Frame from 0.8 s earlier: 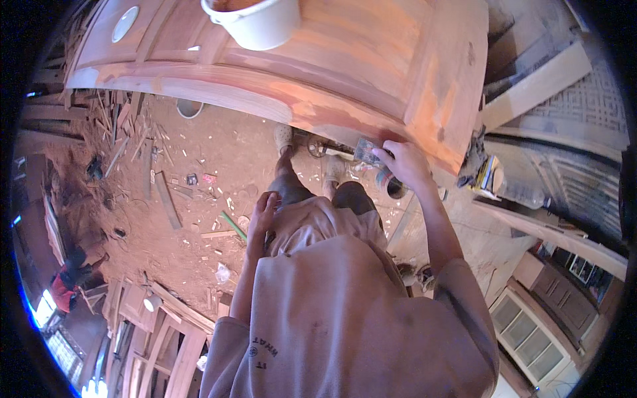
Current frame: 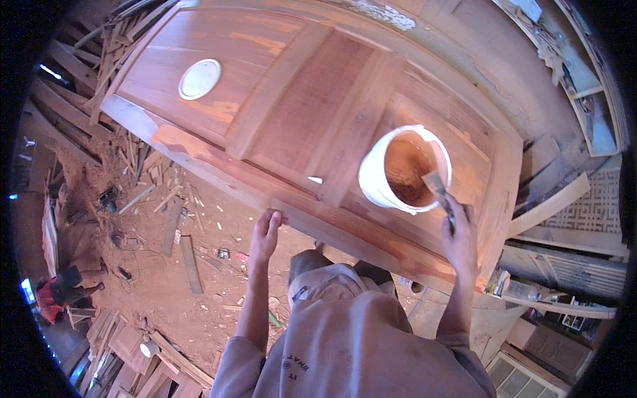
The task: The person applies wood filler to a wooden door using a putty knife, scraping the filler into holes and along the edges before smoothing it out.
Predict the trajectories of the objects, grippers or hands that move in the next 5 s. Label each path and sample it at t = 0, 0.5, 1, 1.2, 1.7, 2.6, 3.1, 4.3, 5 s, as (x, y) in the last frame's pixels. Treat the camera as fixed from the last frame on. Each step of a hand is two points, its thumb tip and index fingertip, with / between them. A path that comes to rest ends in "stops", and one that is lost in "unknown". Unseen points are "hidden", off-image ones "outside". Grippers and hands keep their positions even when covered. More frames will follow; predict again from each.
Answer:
putty knife: (440, 195) (438, 225) (432, 219) (436, 231) (432, 235) (433, 227) (435, 231) hidden hidden
round white bucket lid: (200, 79) (200, 79) (200, 79) (200, 79) (204, 84) (212, 79) (286, 79) (420, 175) (420, 171)
left hand: (278, 214)/(285, 218) (286, 203)/(289, 201) (248, 193)/(252, 192) (211, 148)/(216, 148) (194, 100)/(195, 102) (190, 88)/(195, 87) (255, 91)/(258, 88) (393, 177)/(395, 139) (251, 157)/(244, 144)
right hand: (452, 217)/(454, 194) (432, 238)/(443, 227) (428, 232)/(442, 221) (434, 238)/(450, 233) (424, 253)/(439, 249) (429, 243)/(440, 240) (435, 250)/(446, 246) (432, 218)/(443, 208) outside

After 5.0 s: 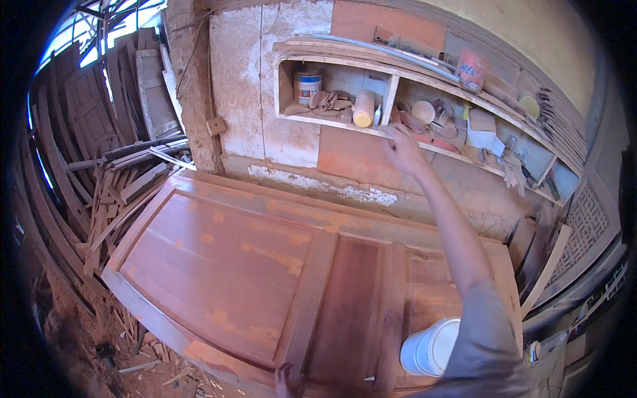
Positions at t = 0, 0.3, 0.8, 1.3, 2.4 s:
small white glue bottle: (377, 116) (381, 128) (390, 154) hidden (518, 359)
left hand: (303, 375)/(292, 365) (275, 382)/(262, 376) (272, 378)/(263, 372) outside/(387, 375) outside
right hand: (386, 143)/(382, 129) (366, 114)/(373, 104) (400, 159)/(406, 143) (431, 383)/(444, 365) (522, 358)/(518, 359)

